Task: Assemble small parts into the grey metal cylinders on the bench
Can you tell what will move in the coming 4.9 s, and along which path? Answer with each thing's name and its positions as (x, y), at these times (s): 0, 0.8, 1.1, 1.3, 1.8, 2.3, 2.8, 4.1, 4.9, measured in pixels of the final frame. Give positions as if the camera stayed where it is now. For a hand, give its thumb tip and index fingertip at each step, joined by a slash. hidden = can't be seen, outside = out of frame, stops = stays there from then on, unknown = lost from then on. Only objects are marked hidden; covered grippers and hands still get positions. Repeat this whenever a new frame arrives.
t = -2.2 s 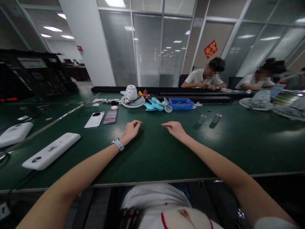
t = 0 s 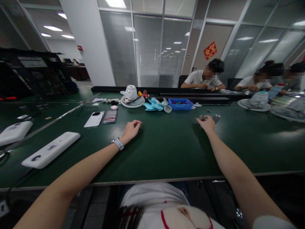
grey metal cylinder: (203, 118) (157, 128) (156, 128) (156, 128) (200, 117) (202, 120) (202, 120) hidden (203, 119)
small dark green part: hidden (154, 126) (153, 122) (147, 130) (147, 131) (147, 131) hidden hidden hidden
left hand: (140, 123)/(142, 123) (155, 125)/(156, 126) (151, 123)/(152, 123) (147, 129)/(147, 129) (141, 122)/(141, 121) stops
right hand: (197, 119)/(203, 118) (150, 133)/(153, 128) (150, 133)/(153, 128) (150, 133)/(153, 128) (195, 117)/(198, 116) (164, 124)/(163, 117) (160, 129)/(152, 128) (202, 115)/(200, 113) (197, 120)/(204, 118)

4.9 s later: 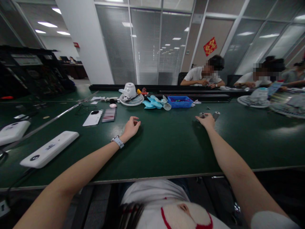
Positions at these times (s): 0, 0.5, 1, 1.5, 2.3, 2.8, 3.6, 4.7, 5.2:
grey metal cylinder: (203, 116) (165, 120) (156, 127) (155, 126) (199, 115) (198, 116) (198, 116) (198, 116) (188, 114)
left hand: (140, 122)/(138, 119) (153, 122)/(153, 117) (155, 123)/(155, 123) (145, 127)/(146, 127) (140, 119)/(140, 120) (138, 118)/(138, 119) (139, 118)/(138, 120) (139, 119)/(138, 120) (143, 121)/(143, 121)
right hand: (197, 117)/(203, 115) (160, 124)/(164, 119) (150, 132)/(152, 126) (150, 133)/(152, 127) (194, 116)/(202, 114) (144, 134)/(139, 129) (201, 112)/(196, 108) (197, 114)/(198, 110) (183, 117)/(188, 115)

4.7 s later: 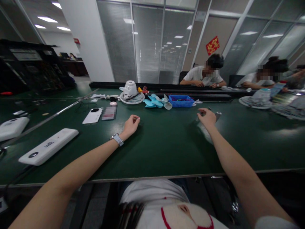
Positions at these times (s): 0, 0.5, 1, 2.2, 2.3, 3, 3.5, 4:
grey metal cylinder: (200, 116) (190, 114) (158, 127) (198, 113) (201, 115) (201, 116) hidden hidden
left hand: (139, 118)/(139, 119) (143, 120)/(143, 120) (157, 123)/(159, 123) (140, 116)/(141, 118) stops
right hand: (198, 114)/(199, 110) (184, 117)/(189, 115) (152, 133)/(153, 126) (192, 115)/(196, 113) (197, 116)/(201, 114) (149, 133)/(145, 132) (199, 111)/(197, 108) (203, 111)/(200, 108)

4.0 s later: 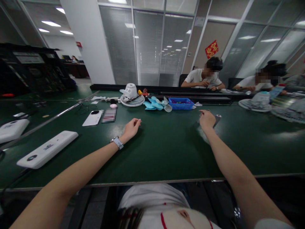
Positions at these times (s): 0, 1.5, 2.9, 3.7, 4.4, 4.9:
grey metal cylinder: hidden (202, 118) (163, 123) (185, 121) (201, 119) (201, 119)
left hand: (141, 119)/(141, 122) (141, 120)/(141, 122) (147, 130)/(147, 129) unknown
right hand: (203, 113)/(200, 111) (197, 118)/(202, 117) (160, 126)/(161, 121) (190, 114)/(202, 106) (160, 128)/(153, 127) (202, 114)/(198, 110)

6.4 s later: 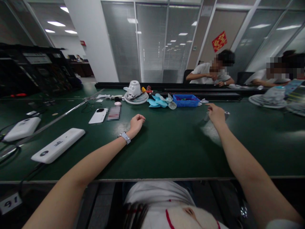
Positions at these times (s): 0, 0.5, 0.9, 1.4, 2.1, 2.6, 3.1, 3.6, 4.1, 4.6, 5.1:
grey metal cylinder: (208, 116) (208, 116) (208, 116) (208, 116) (209, 115) (204, 114) (161, 126) (160, 126) (171, 119) (211, 117) (210, 117)
left hand: (143, 121)/(144, 119) (142, 121)/(144, 119) (143, 121)/(144, 119) (142, 121)/(144, 120) (142, 121)/(144, 119) (145, 120)/(146, 116) (161, 122)/(161, 123) (159, 118)/(157, 117) (150, 124)/(148, 119) (140, 115)/(139, 119) (138, 114)/(137, 119)
right hand: (209, 110)/(205, 105) (208, 110)/(211, 104) (209, 111)/(212, 106) (209, 110)/(212, 107) (203, 116)/(208, 112) (198, 114)/(204, 113) (155, 130)/(158, 124) (154, 130)/(158, 124) (166, 122)/(169, 117) (206, 115)/(216, 114) (146, 128)/(145, 127)

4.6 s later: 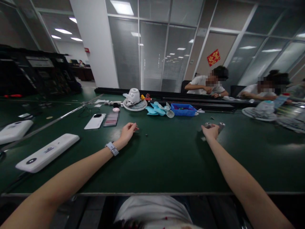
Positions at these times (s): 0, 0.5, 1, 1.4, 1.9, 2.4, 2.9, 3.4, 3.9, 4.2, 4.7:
grey metal cylinder: (207, 127) (206, 127) (206, 127) (206, 127) (206, 127) (207, 125) (208, 126) (207, 126) (158, 134) (157, 136) (155, 134)
small dark green part: (146, 135) hidden hidden hidden hidden hidden hidden hidden (156, 131) hidden hidden
left hand: (137, 122)/(136, 127) (135, 122)/(134, 126) (135, 123)/(135, 127) (136, 124)/(135, 127) (136, 123)/(135, 127) (133, 122)/(133, 125) (133, 123)/(132, 129) (132, 126)/(132, 130) (156, 131)/(157, 128) (157, 132)/(157, 133) (151, 125)/(148, 122)
right hand: (203, 125)/(212, 124) (143, 136)/(142, 135) (202, 119)/(203, 120) (208, 120)/(207, 121) (207, 121)/(207, 121) (202, 125)/(208, 123) (202, 127)/(207, 125) (202, 126)/(208, 126) (152, 140)/(155, 134) stops

